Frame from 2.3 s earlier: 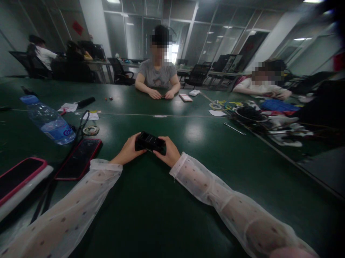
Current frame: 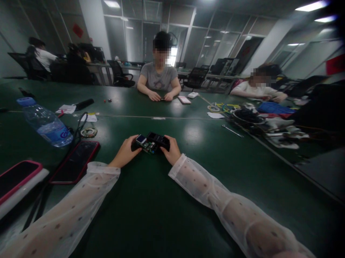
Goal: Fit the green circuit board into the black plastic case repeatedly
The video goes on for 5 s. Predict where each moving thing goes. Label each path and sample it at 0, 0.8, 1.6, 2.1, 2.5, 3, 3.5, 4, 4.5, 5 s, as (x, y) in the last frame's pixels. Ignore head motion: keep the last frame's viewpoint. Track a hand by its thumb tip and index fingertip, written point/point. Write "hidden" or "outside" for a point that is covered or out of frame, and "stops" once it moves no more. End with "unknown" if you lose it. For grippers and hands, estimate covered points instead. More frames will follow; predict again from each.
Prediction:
black plastic case cover: (158, 140) (158, 142) (159, 141) (159, 141) (162, 136) (153, 141) (151, 144) (149, 145) (147, 146) (149, 144)
left hand: (141, 148)/(139, 136) (145, 155)/(136, 133) (139, 148)/(138, 134) (140, 150)/(140, 135) (138, 149)/(140, 136) (139, 151)/(140, 136) stops
right hand: (163, 147)/(164, 136) (160, 149)/(162, 139) (162, 148)/(164, 137) (162, 148)/(165, 137) (162, 144)/(169, 135) (155, 150)/(160, 139) (153, 154)/(156, 139) (152, 154)/(154, 137) (152, 156)/(153, 138) (154, 152)/(155, 137)

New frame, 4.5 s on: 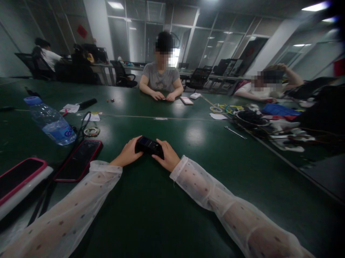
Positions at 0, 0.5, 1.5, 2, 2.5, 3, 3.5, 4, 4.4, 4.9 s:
black plastic case cover: (149, 146) (151, 144) (166, 137) (166, 139) (166, 140) (167, 139) (157, 138) (152, 144) (152, 144) (164, 135)
right hand: (154, 156)/(156, 139) (157, 152)/(158, 137) (170, 144)/(174, 133) (166, 146)/(171, 137) (164, 147)/(170, 138) (168, 144)/(173, 136) (163, 146)/(166, 135) (160, 148)/(162, 138) (157, 153)/(160, 139) (167, 143)/(174, 133)

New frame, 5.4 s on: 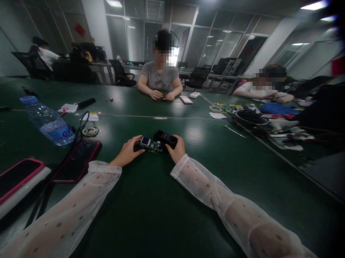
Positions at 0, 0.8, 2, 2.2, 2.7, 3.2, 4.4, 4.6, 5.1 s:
black plastic case cover: (165, 139) (167, 139) (167, 137) (164, 135) (155, 140) (154, 143) (150, 145) (151, 144) (166, 134)
right hand: (168, 144)/(173, 136) (167, 144)/(174, 138) (169, 142)/(175, 134) (167, 142)/(173, 132) (159, 148)/(162, 136) (157, 150)/(158, 138) (156, 154)/(158, 141) (156, 153)/(158, 140) (168, 142)/(174, 132)

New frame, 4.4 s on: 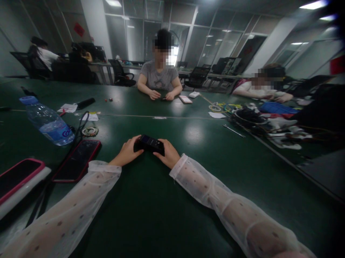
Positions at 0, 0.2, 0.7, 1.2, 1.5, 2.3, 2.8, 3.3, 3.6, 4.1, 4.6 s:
black plastic case cover: (150, 144) (151, 143) (165, 133) (161, 140) (159, 140) (161, 139) (156, 138) (153, 141) (152, 141) (149, 144) (149, 145)
right hand: (155, 153)/(157, 140) (156, 152)/(157, 139) (167, 142)/(173, 131) (166, 147)/(165, 135) (164, 147)/(164, 136) (164, 145)/(167, 135) (159, 147)/(164, 134) (156, 150)/(159, 137) (155, 151)/(158, 137) (154, 153)/(155, 138) (154, 154)/(156, 139)

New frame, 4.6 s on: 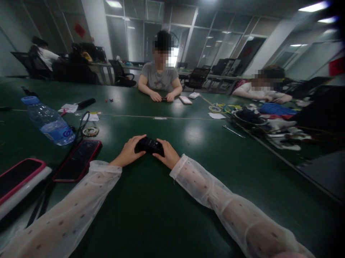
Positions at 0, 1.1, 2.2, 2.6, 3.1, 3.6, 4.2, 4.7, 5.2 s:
black plastic case cover: (150, 145) (162, 138) (160, 140) (161, 140) (162, 140) (162, 140) (165, 135) (160, 137) (156, 140)
right hand: (154, 154)/(156, 140) (166, 144)/(169, 134) (164, 147)/(165, 136) (163, 147)/(166, 137) (164, 146)/(167, 137) (164, 147)/(168, 136) (166, 142)/(173, 133) (163, 145)/(168, 134) (160, 148)/(164, 135)

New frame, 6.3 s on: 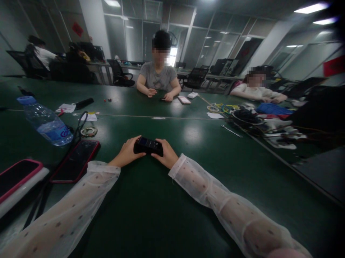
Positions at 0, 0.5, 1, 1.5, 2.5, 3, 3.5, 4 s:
black plastic case cover: (149, 145) (157, 137) (160, 139) (159, 141) (159, 141) (159, 141) (160, 135) (151, 144)
right hand: (153, 155)/(155, 140) (159, 146)/(165, 133) (163, 146)/(165, 136) (163, 147)/(163, 137) (162, 148)/(163, 137) (162, 148)/(164, 136) (161, 144)/(167, 134) (155, 151)/(158, 139)

